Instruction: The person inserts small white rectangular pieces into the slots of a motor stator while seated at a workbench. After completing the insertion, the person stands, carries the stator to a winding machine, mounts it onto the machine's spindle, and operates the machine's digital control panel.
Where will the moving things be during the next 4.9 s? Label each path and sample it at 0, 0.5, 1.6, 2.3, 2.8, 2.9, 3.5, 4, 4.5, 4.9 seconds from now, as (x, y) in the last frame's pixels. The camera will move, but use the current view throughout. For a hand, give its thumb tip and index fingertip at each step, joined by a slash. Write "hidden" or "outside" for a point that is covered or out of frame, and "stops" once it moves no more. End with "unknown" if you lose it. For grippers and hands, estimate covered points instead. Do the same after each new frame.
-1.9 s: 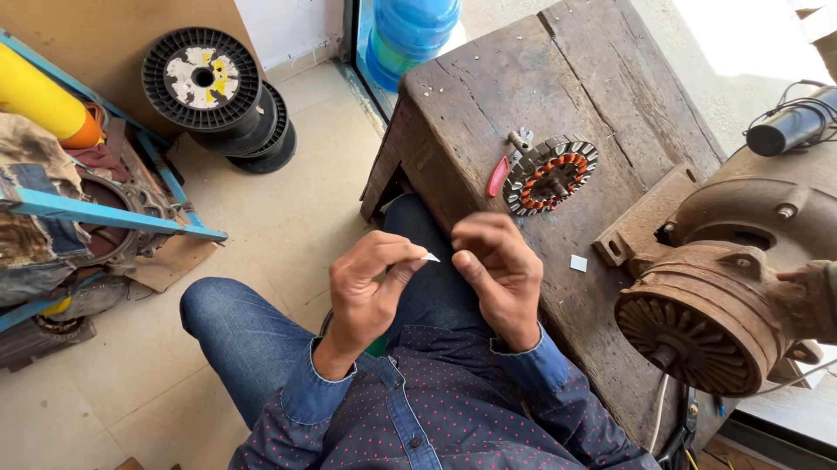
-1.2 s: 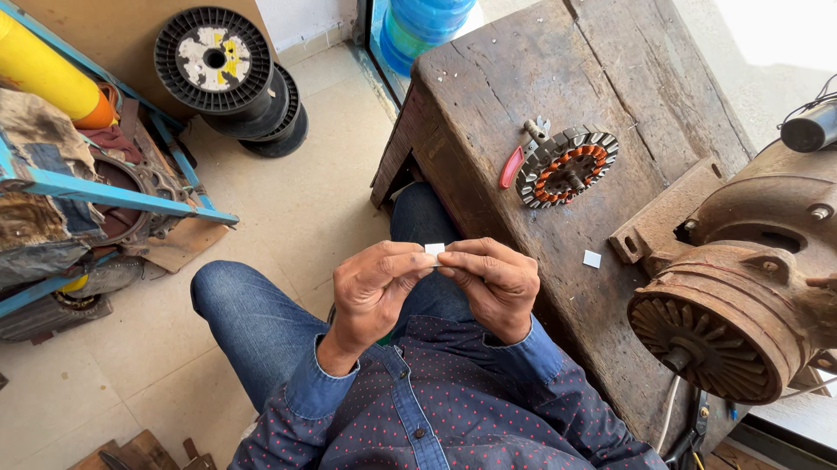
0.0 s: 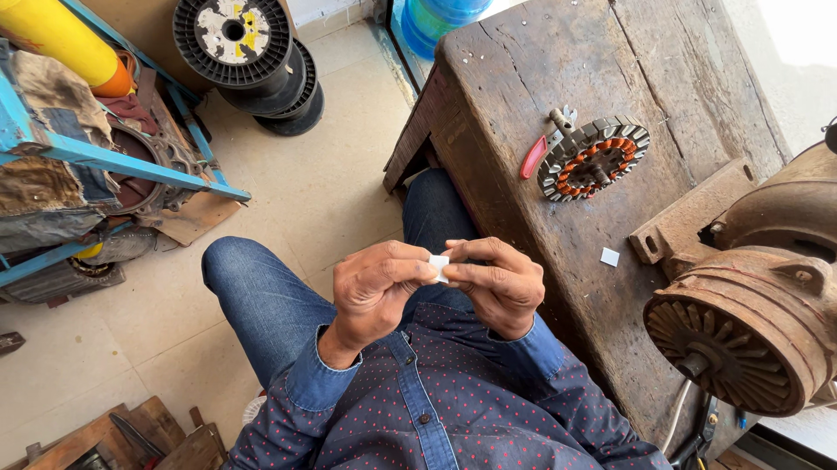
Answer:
round motor stator with copper windings and shaft: (594, 159) (594, 159) (594, 159) (594, 159) (594, 159) (623, 290) (645, 317) (647, 322) (644, 329) (636, 328)
small white rectangular insulation piece: (439, 266) (441, 271) (513, 355) (562, 357) (657, 337) (661, 342) hidden hidden hidden hidden
left hand: (435, 275)/(430, 270) (435, 275)/(430, 269) (504, 355)/(506, 355) (557, 362)/(560, 358) (622, 339)/(627, 315) (634, 342)/(641, 317) (663, 382)/(681, 366) (669, 394)/(686, 380) (667, 401)/(691, 389) (656, 395)/(685, 386)
right hand: (443, 279)/(449, 264) (442, 282)/(447, 268) (511, 375)/(514, 344) (556, 364)/(562, 349) (655, 339)/(668, 336) (657, 345)/(675, 344) (678, 377)/(695, 384) (679, 393)/(697, 395) (675, 390)/(705, 388) (679, 394)/(711, 384)

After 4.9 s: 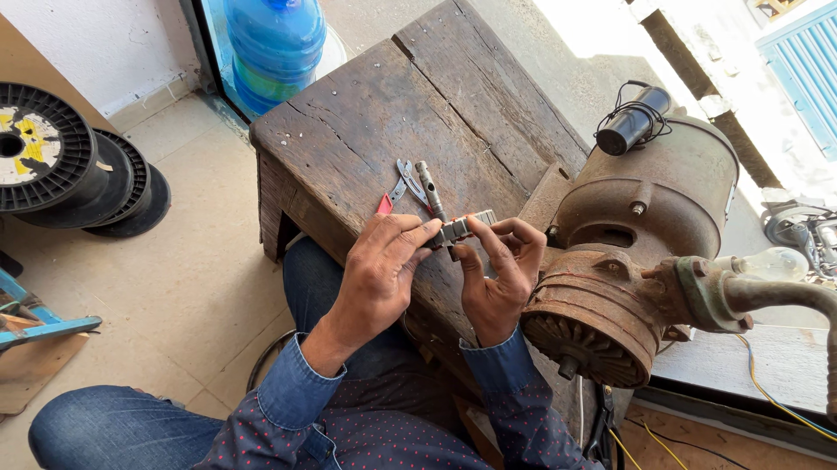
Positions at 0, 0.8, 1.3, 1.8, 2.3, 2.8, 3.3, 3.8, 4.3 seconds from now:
round motor stator with copper windings and shaft: (451, 232) (446, 244) (437, 256) (433, 258) (455, 284) (465, 299) (480, 318) (501, 336) (516, 345)
small white rectangular insulation piece: hidden hidden (436, 255) (433, 266) (457, 295) (460, 314) (473, 337) (497, 349) (512, 353)
left hand: (427, 253)/(438, 221) (430, 253)/(432, 232) (424, 271)/(427, 240) (418, 280)/(422, 253) (441, 310)/(448, 287) (444, 329)/(449, 303) (459, 350)/(462, 330) (482, 364)/(488, 343) (501, 369)/(502, 348)
right hand: (454, 246)/(475, 218) (444, 257)/(462, 232) (432, 266)/(454, 249) (428, 281)/(448, 263) (447, 310)/(472, 297) (452, 328)/(476, 317) (465, 350)/(486, 339) (486, 361)/(507, 354) (504, 364)/(525, 357)

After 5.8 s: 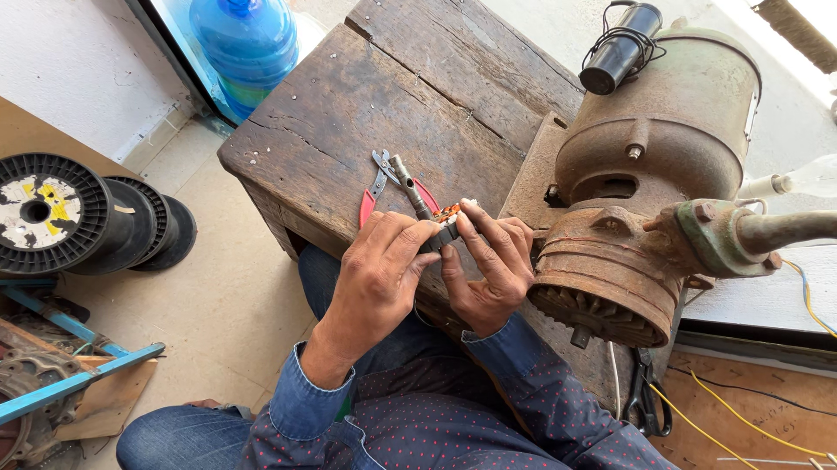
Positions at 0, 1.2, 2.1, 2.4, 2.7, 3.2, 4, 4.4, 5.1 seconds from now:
round motor stator with copper windings and shaft: (437, 230) (474, 267) (486, 268) (488, 268) (488, 266) (487, 264) (507, 269) (523, 271) (507, 255)
left hand: (435, 256)/(437, 223) (486, 298)/(485, 269) (501, 301)/(500, 269) (503, 303)/(502, 271) (502, 300)/(501, 269) (503, 301)/(495, 269) (522, 310)/(512, 282) (543, 316)/(531, 295) (514, 277)/(504, 263)
right hand: (447, 245)/(463, 215) (478, 291)/(506, 253) (500, 284)/(519, 253) (500, 285)/(518, 261) (501, 282)/(518, 258) (497, 286)/(517, 251) (521, 290)/(543, 261) (538, 295)/(563, 269) (479, 365)/(488, 358)

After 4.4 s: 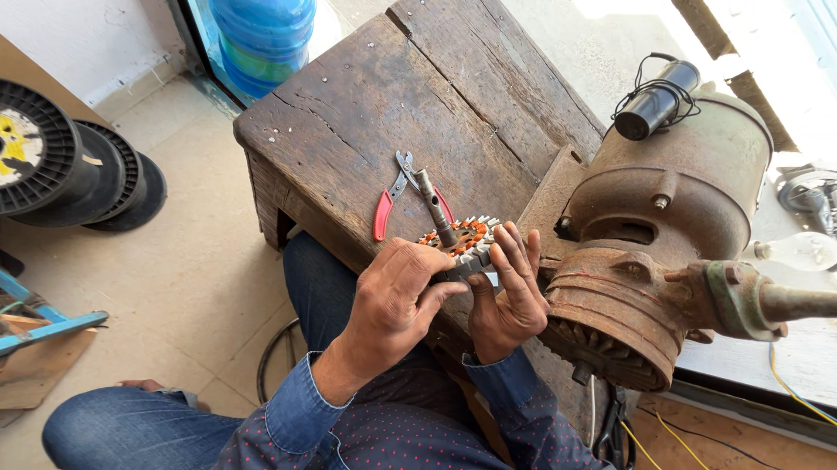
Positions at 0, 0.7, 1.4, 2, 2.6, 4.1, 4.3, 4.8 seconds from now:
round motor stator with copper windings and shaft: (456, 248) (445, 228) (416, 187) stops
small white rectangular insulation piece: hidden (496, 283) hidden hidden (362, 281) (296, 314) (299, 319) (307, 331)
left hand: (462, 288)/(451, 261) (440, 244)/(430, 226) (395, 165)/(384, 156) (322, 262)/(314, 250) (361, 308)/(350, 288) (305, 323)/(298, 322) (308, 328)/(300, 323) (315, 337)/(304, 330)
right hand: (465, 271)/(492, 247) (393, 333)/(401, 324) (459, 275)/(455, 245) (466, 255)/(459, 223) (382, 273)/(385, 254) (315, 320)/(310, 309) (312, 321)/(313, 310) (322, 327)/(319, 318)

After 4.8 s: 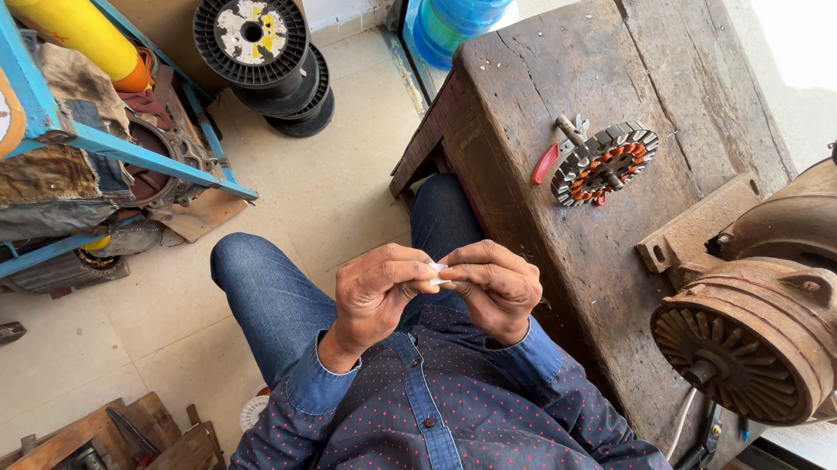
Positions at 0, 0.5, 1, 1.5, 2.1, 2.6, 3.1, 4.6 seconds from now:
round motor stator with copper windings and shaft: (604, 164) (604, 164) (604, 164) (604, 164) (604, 164) (621, 202) (623, 200) (641, 230)
small white rectangular insulation piece: (438, 272) (434, 273) (439, 266) (450, 266) (518, 244) (610, 210) hidden hidden
left hand: (436, 284)/(432, 271) (422, 273)/(425, 267) (430, 271)/(432, 269) (440, 270)/(440, 267) (510, 256)/(513, 233) (585, 210)/(591, 184) (592, 217)/(599, 193) (610, 250)/(630, 221)
right hand: (442, 278)/(445, 267) (440, 280)/(442, 273) (446, 279)/(449, 271) (450, 286)/(453, 256) (522, 257)/(524, 244) (608, 214)/(623, 212) (605, 216)/(624, 213) (623, 249)/(636, 239)

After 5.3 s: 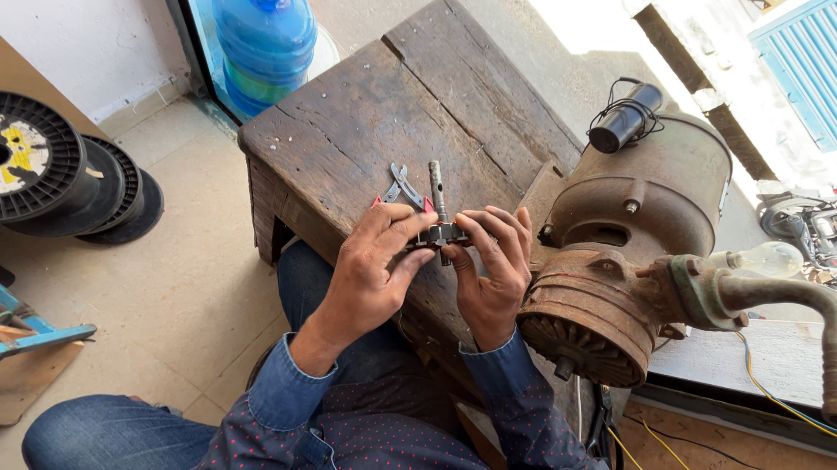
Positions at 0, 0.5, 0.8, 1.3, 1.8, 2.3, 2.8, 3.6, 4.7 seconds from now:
round motor stator with copper windings and shaft: (442, 235) (442, 253) (445, 265) (448, 274) (448, 278) (448, 280) (447, 277) (445, 255) (441, 244)
small white rectangular insulation piece: hidden (443, 252) (449, 273) (454, 290) (453, 297) (456, 301) (451, 297) hidden hidden
left hand: (429, 254)/(432, 217) (437, 269)/(432, 244) (436, 289)/(435, 266) (444, 308)/(439, 286) (441, 311)/(438, 287) (441, 318)/(440, 294) (441, 310)/(437, 290) (427, 272)/(434, 242) (426, 263)/(430, 226)
right hand: (442, 245)/(461, 217) (442, 266)/(464, 243) (445, 284)/(464, 269) (450, 300)/(467, 290) (447, 314)/(471, 297) (450, 319)/(474, 304) (447, 311)/(470, 299) (443, 265)/(456, 243) (440, 253)/(451, 232)

